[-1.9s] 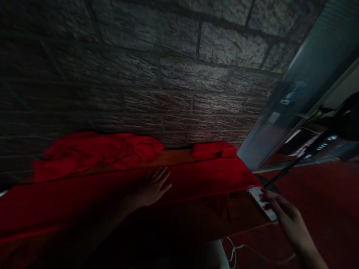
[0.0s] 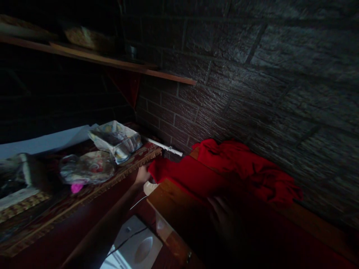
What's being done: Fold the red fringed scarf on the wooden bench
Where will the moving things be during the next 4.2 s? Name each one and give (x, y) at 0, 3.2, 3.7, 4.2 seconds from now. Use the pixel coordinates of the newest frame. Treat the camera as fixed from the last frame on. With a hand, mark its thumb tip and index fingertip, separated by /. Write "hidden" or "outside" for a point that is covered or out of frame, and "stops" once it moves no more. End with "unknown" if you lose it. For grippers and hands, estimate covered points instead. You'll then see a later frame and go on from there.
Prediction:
right hand: (214, 210)/(206, 199) (190, 157)/(188, 157) stops

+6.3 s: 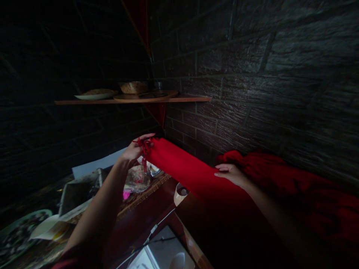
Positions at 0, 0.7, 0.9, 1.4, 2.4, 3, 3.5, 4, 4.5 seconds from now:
red fringed scarf: (197, 178) (200, 180) (199, 181) (198, 185) (202, 189) (200, 189) (197, 187) (196, 184) (199, 187)
left hand: (155, 145)/(155, 135) (165, 148)/(173, 134) (164, 145)/(170, 131) (166, 145)/(170, 133) (169, 148)/(165, 144) (173, 147)/(173, 145) (168, 145)/(168, 145) (149, 142)/(151, 140) (148, 141)/(149, 139)

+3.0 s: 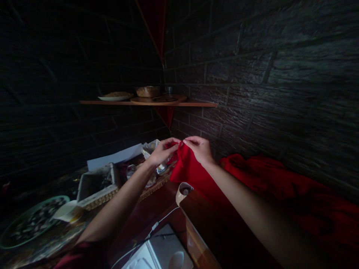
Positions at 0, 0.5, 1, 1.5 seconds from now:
left hand: (183, 146)/(182, 144) (179, 143)/(178, 143) (163, 140)/(164, 139) (162, 139)/(162, 137)
right hand: (184, 140)/(184, 140) (182, 145)/(184, 143) (190, 166)/(193, 154) (199, 175)/(199, 172)

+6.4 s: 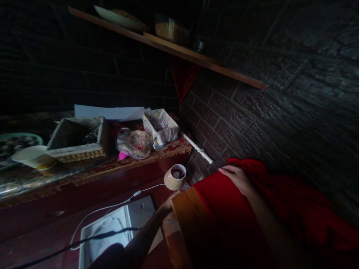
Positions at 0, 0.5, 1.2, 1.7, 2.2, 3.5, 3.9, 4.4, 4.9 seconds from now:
red fringed scarf: (224, 203) (224, 205) (206, 179) (207, 178) (210, 178) (205, 179) (204, 180) (199, 170) (197, 162)
right hand: (219, 169)/(219, 169) (220, 169)/(219, 169) (218, 170)/(218, 170) (212, 146)/(214, 138) (210, 124)/(206, 117) (206, 133)/(210, 131) (214, 125)/(211, 129) (219, 144)/(219, 134) (225, 163)/(223, 164)

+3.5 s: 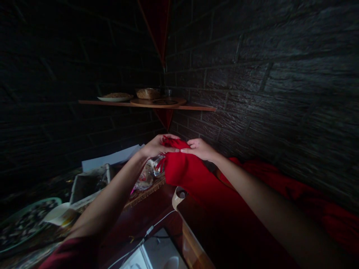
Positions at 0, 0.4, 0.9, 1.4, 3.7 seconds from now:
red fringed scarf: (205, 187) (204, 189) (198, 182) (194, 175) (246, 248)
left hand: (178, 151)/(181, 140) (181, 146)/(183, 138) (182, 138)/(181, 129) (177, 127)/(176, 122) unknown
right hand: (179, 153)/(184, 150) (182, 147)/(185, 149) (193, 156)/(194, 149) (203, 166)/(205, 168) unknown

